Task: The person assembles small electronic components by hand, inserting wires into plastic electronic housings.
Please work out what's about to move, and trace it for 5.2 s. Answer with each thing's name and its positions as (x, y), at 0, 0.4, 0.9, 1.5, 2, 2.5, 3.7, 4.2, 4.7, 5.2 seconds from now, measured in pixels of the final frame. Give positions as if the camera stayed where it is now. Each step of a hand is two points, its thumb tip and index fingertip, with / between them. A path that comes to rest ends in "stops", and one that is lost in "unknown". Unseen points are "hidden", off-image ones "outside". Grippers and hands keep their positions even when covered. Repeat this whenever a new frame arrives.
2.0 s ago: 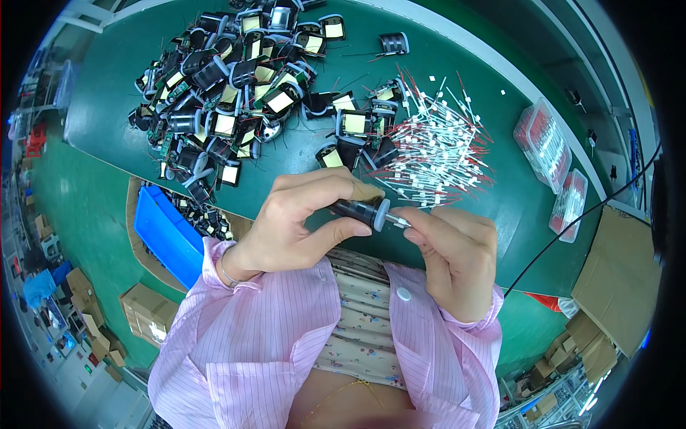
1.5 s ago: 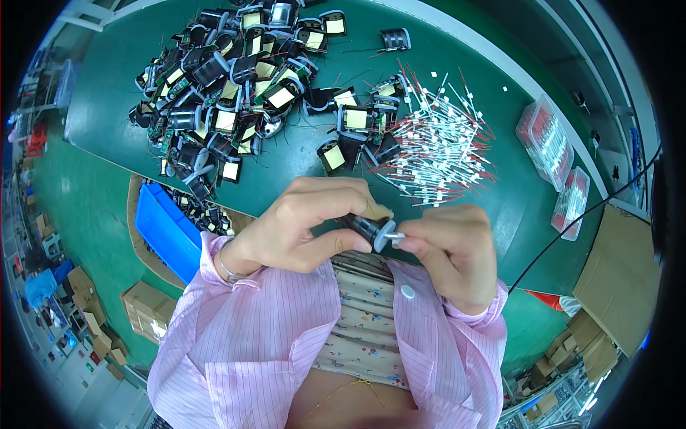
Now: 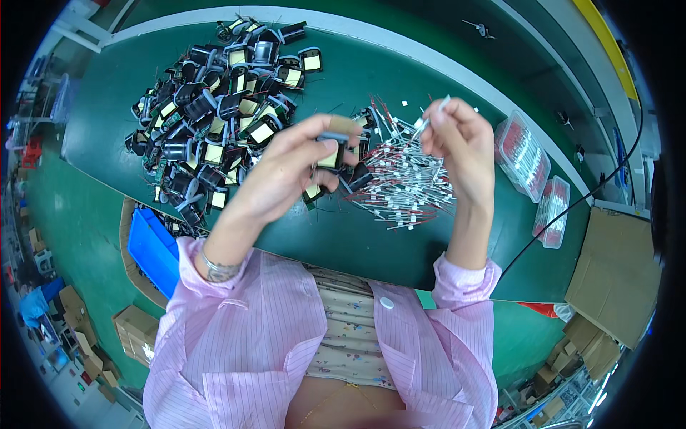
black housing with gray cap: (330, 152) (360, 203) (345, 206) (348, 224) (345, 232) (344, 235) (335, 227) (336, 236) (342, 214) (456, 69)
white sleeved wire with red leads: (428, 121) (420, 207) (411, 232) (419, 228) (384, 231) (370, 233) (331, 220) (333, 234) (346, 214) (437, 87)
black housing with gray cap: (360, 121) (360, 121) (360, 121) (360, 121) (360, 121) (360, 121) (360, 121) (360, 121) (360, 121) (355, 142)
left hand: (337, 139)/(361, 131) (383, 213)/(382, 221) (365, 244)/(371, 243) (362, 241)/(365, 176) (366, 251)/(358, 189) (357, 254)/(359, 188) (358, 257)/(362, 199) (348, 265)/(353, 221) (353, 233)/(351, 204) (358, 116)/(367, 100)
right hand: (433, 113)/(423, 113) (416, 209)/(413, 199) (414, 233)/(421, 212) (403, 232)/(413, 220) (382, 248)/(395, 235) (377, 250)/(390, 239) (373, 252)/(378, 229) (378, 248)/(383, 232) (374, 223)/(379, 214) (441, 111)/(444, 104)

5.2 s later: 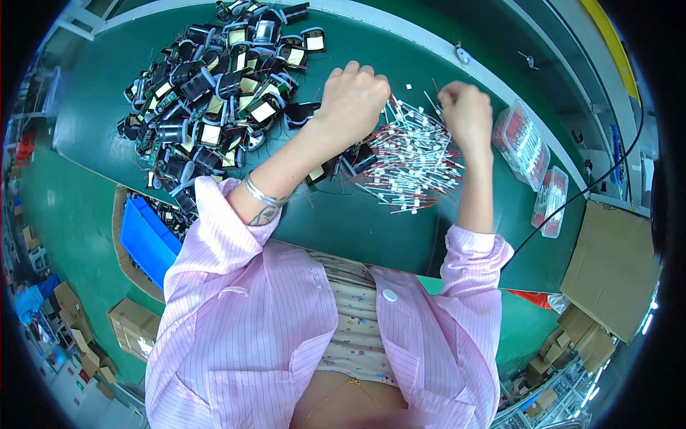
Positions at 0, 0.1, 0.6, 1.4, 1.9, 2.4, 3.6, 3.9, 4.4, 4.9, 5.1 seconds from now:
white sleeved wire with red leads: (444, 64) (449, 51) stops
black housing with gray cap: (363, 125) (362, 130) (358, 159) (339, 200) (339, 209) (354, 214) (349, 219) (345, 214) (347, 209) (344, 214) (340, 217)
white sleeved wire with red leads: hidden hidden (436, 157) (429, 200) (441, 213) (448, 232) (423, 250) (404, 256) (395, 242) (380, 232) (390, 225)
left hand: (363, 100)/(374, 84) (374, 97)/(384, 84) (368, 166)/(384, 140) (373, 210)/(371, 208) (360, 208)/(374, 186) (365, 230)/(378, 170) (360, 226)/(370, 170) (359, 219)/(366, 168) (352, 219)/(365, 167) (360, 249)/(364, 178) (361, 269)/(367, 190)
right hand: (446, 98)/(449, 92) (444, 109)/(448, 107) (452, 151)/(439, 141) (423, 202)/(423, 184) (395, 211)/(401, 201) (394, 220)/(403, 208) (376, 230)/(389, 215) (367, 231)/(378, 216) (376, 224)/(375, 204) (379, 240)/(386, 211) (383, 234)/(390, 210)

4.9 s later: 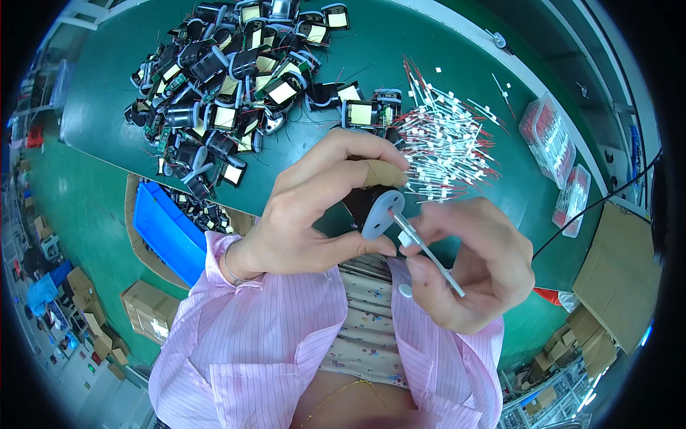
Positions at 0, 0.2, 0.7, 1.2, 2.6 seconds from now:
white sleeved wire with red leads: (415, 237) (425, 227) (413, 208) (406, 210) (412, 238)
left hand: (387, 248)/(395, 171) (388, 270)/(398, 185) (376, 241)/(385, 174) (384, 252)/(385, 200) (369, 241)/(377, 202)
right hand: (411, 243)/(424, 215) (415, 235)/(426, 212) (418, 217)/(414, 199) (414, 224)/(414, 201) (406, 245)/(418, 232)

